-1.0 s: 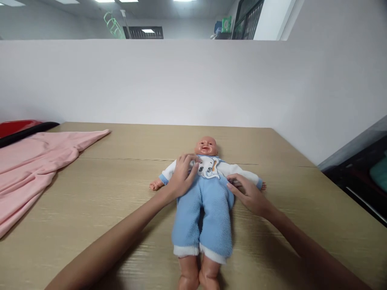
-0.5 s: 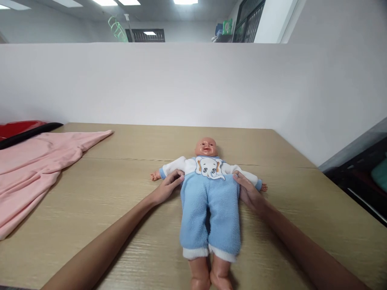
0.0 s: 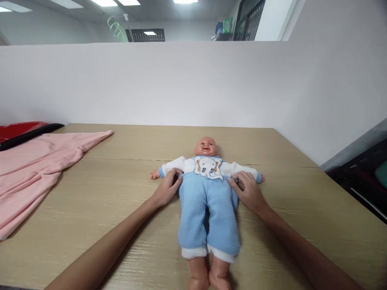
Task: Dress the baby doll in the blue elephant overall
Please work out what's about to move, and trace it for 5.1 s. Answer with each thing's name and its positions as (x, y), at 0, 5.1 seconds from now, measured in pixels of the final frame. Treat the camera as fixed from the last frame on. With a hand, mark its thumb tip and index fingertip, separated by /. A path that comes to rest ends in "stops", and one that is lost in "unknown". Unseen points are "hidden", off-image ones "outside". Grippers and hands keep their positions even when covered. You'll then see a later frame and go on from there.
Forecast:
baby doll in blue elephant overall: (209, 189) (188, 181)
right hand: (231, 180)/(234, 183) (199, 157)/(201, 158)

